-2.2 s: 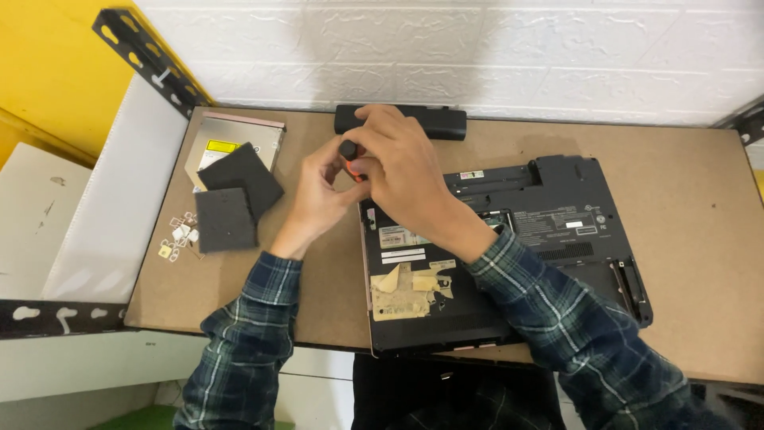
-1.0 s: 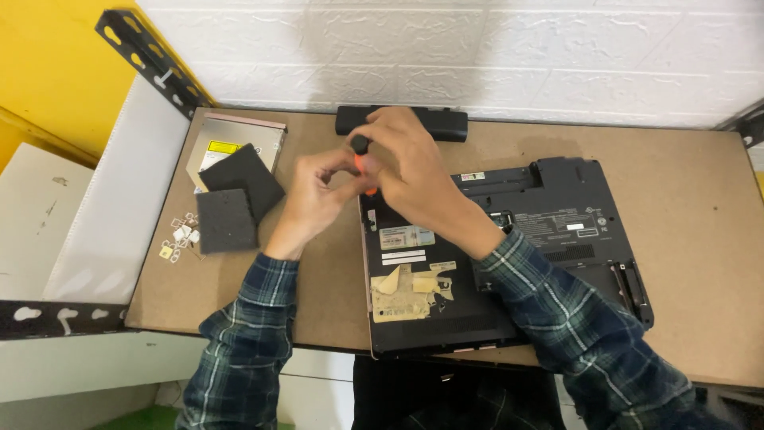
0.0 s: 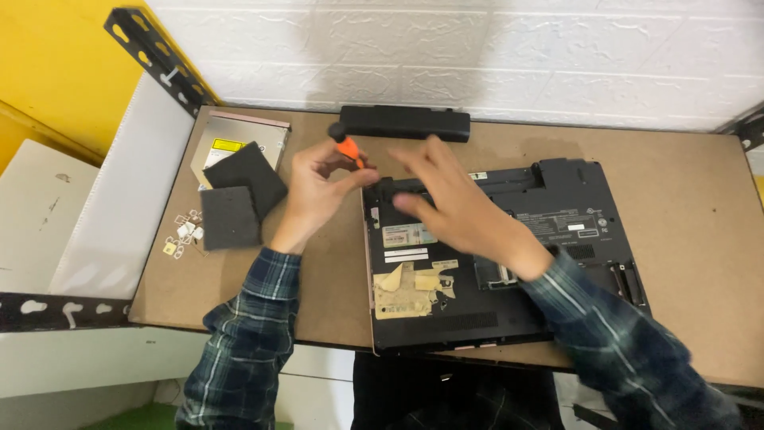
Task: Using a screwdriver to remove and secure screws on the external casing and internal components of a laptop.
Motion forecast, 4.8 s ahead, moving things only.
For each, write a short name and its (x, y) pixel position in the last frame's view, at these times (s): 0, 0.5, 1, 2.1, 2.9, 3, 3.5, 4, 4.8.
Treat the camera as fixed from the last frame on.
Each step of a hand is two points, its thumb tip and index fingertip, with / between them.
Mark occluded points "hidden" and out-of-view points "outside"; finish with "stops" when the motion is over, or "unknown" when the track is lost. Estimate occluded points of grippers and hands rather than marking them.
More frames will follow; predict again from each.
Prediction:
orange and black screwdriver: (351, 150) (359, 151) (286, 119) (364, 205) (333, 197) (332, 214) (330, 225) stops
black laptop: (501, 257) (502, 255) (481, 239) (490, 245) stops
left hand: (382, 176)/(369, 156) (382, 177)/(372, 157) (310, 123)/(300, 109) (386, 209)/(367, 194) (317, 211)/(316, 191) (318, 228)/(319, 210) (308, 189)/(314, 184) (316, 176)/(319, 175) (417, 181)/(419, 167)
right hand: (394, 206)/(388, 159) (418, 241)/(419, 200) (403, 220)/(408, 181) (578, 170)/(577, 149) (576, 181)/(574, 162) stops

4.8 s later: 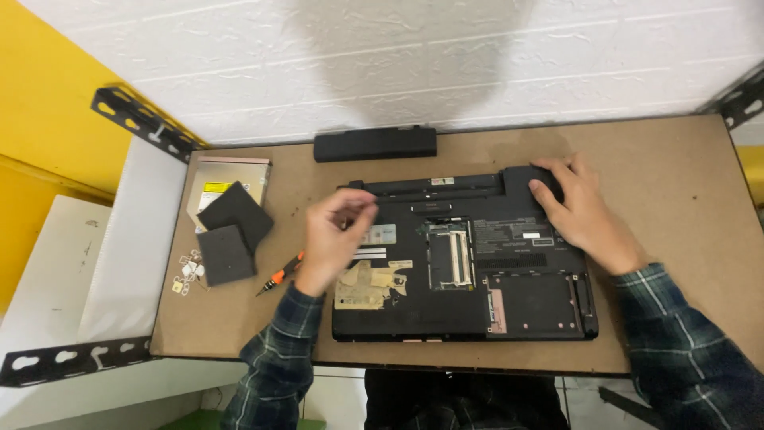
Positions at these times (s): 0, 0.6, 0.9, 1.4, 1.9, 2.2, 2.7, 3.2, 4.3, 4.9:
left hand: (377, 208)/(376, 195) (399, 206)/(403, 195) (405, 209)/(409, 205) (408, 214)/(414, 208) (417, 183)/(421, 159) (429, 181)/(433, 148) (473, 183)/(486, 147) (469, 179)/(490, 161) (467, 184)/(483, 138) (299, 259)/(289, 223)

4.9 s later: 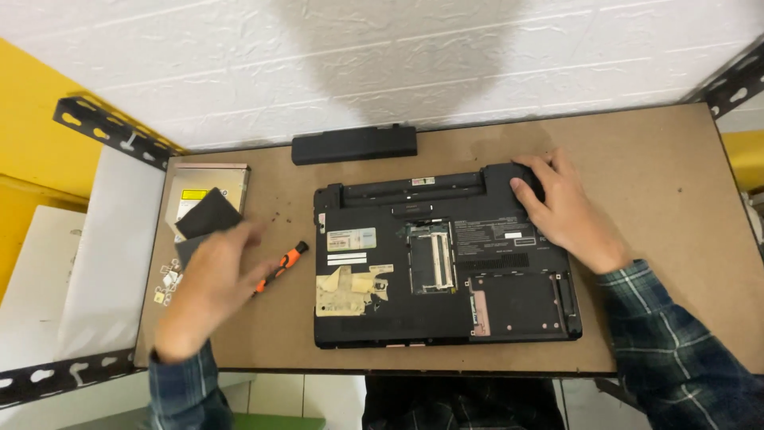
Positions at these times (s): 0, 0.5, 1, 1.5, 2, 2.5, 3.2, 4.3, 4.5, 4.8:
orange and black screwdriver: (281, 266) (257, 218) (424, 134) (438, 143) (439, 145) (438, 146) stops
left hand: (275, 268)/(264, 231) (264, 230)/(260, 215) (438, 144)/(427, 135) (447, 155)/(439, 141) (448, 157)/(440, 141) (447, 158)/(439, 141) stops
right hand: (515, 184)/(511, 162) (515, 183)/(513, 160) (512, 185)/(511, 161) (514, 182)/(512, 159) (515, 182)/(513, 159) (515, 180)/(512, 159) (514, 180)/(512, 159) (473, 196)/(463, 194) stops

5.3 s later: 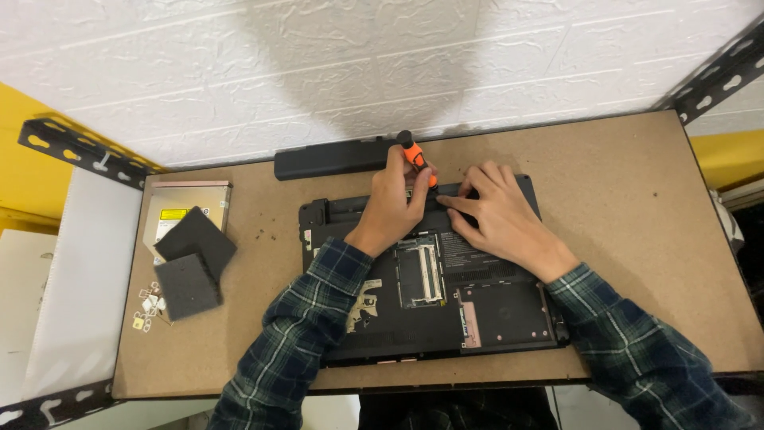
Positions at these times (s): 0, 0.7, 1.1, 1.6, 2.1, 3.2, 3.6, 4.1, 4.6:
orange and black screwdriver: (418, 160) (415, 159) (418, 160) (418, 160) (426, 165) (419, 161) (421, 163) (427, 168) (461, 165)
left hand: (427, 173)/(420, 153) (426, 170)/(417, 151) (428, 170)/(419, 152) (428, 173)/(421, 154) (435, 177)/(426, 162) (429, 174)/(420, 156) (429, 175)/(422, 157) (435, 181)/(436, 171) (454, 188)/(460, 173)
right hand: (450, 212)/(449, 207) (454, 208)/(451, 206) (453, 208)/(452, 205) (453, 209)/(453, 207) (452, 208)/(454, 208) (452, 208)/(455, 210) (451, 208)/(457, 211) (451, 210)/(457, 213) (450, 170)/(435, 140)

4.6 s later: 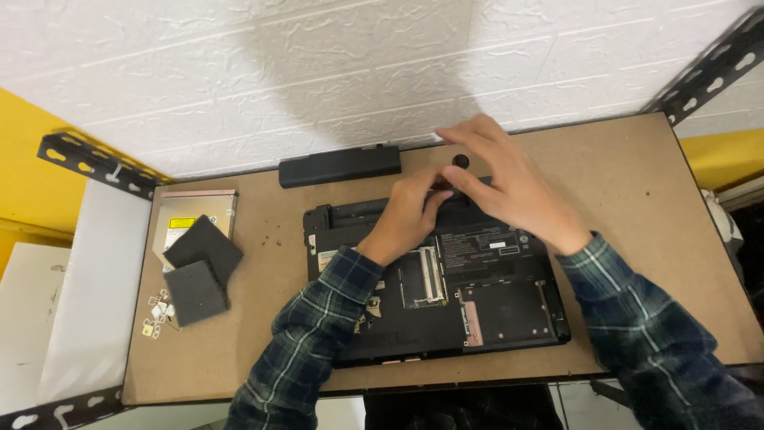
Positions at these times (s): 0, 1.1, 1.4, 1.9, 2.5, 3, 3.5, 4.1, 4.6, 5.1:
orange and black screwdriver: (457, 167) (434, 167) stops
left hand: (452, 190)/(457, 176) (446, 186)/(442, 177) (460, 193)/(442, 175) (452, 188)/(437, 175) (442, 186)/(440, 177) stops
right hand: (447, 171)/(432, 143) (424, 184)/(425, 163) (422, 174)/(421, 156) (421, 180)/(417, 158) (423, 173)/(409, 129) (424, 169)/(406, 127) (423, 169)/(411, 124) (420, 184)/(414, 126) (418, 183)/(404, 127) (425, 180)/(418, 110)

